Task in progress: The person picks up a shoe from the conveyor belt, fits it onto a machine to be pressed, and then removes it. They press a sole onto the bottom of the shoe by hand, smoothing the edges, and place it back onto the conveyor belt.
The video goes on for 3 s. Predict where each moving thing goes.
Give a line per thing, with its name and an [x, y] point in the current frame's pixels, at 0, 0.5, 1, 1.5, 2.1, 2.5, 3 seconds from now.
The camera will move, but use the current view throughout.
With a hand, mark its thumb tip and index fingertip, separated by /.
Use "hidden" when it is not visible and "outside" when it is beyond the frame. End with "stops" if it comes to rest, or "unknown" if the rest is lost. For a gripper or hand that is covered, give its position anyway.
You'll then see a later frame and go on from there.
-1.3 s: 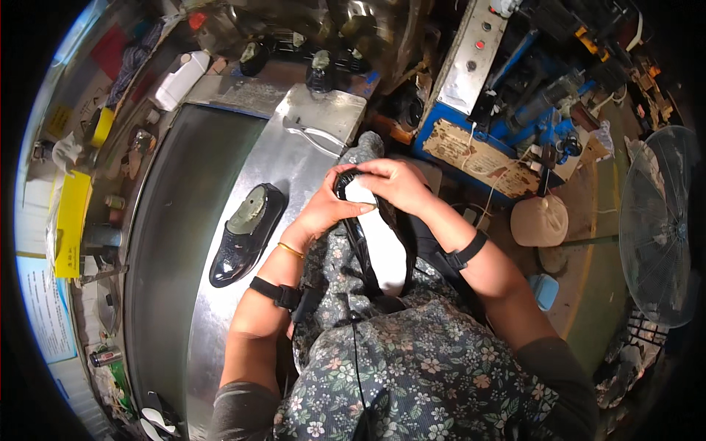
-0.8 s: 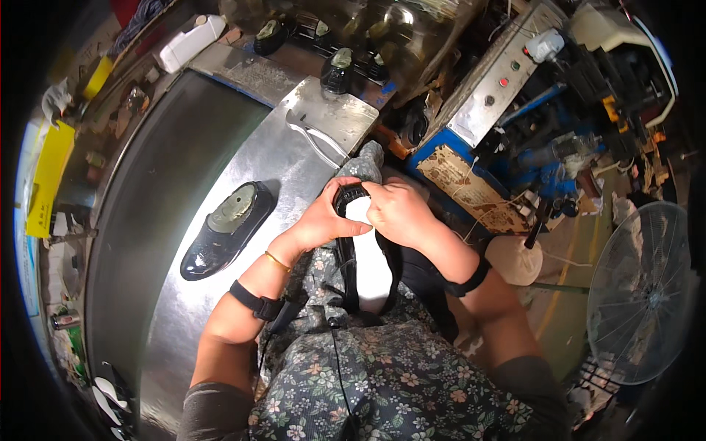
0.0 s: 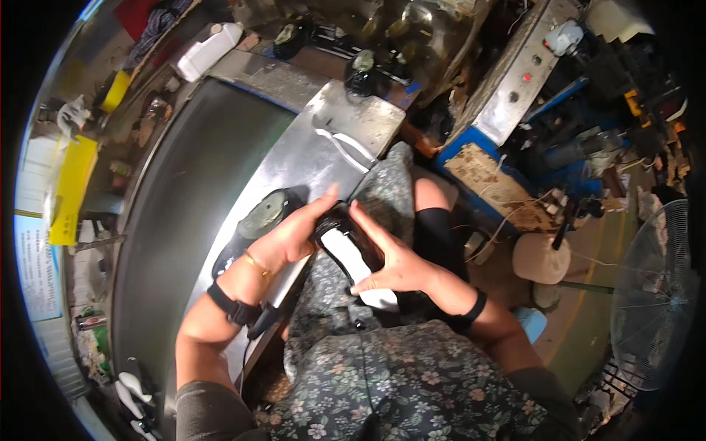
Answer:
black shoe with white bottom: [353, 257] [282, 110] [310, 43] [313, 49] stops
glossy black shoe on green last: [257, 225] [257, 225] [257, 225] [271, 223] [481, 187] [647, 146] [641, 137]
left hand: [336, 195]/[355, 207] [231, 86]/[245, 85] [301, 68]/[291, 48] [282, 246]/[260, 210] [405, 214]/[400, 181] [374, 286]/[381, 280] [379, 278]/[383, 270]
right hand: [359, 283]/[359, 207] [427, 216]/[425, 209] [418, 207]/[417, 201] [417, 204]/[416, 201] [481, 243]/[500, 182] [630, 171]/[645, 148] [627, 158]/[635, 135]

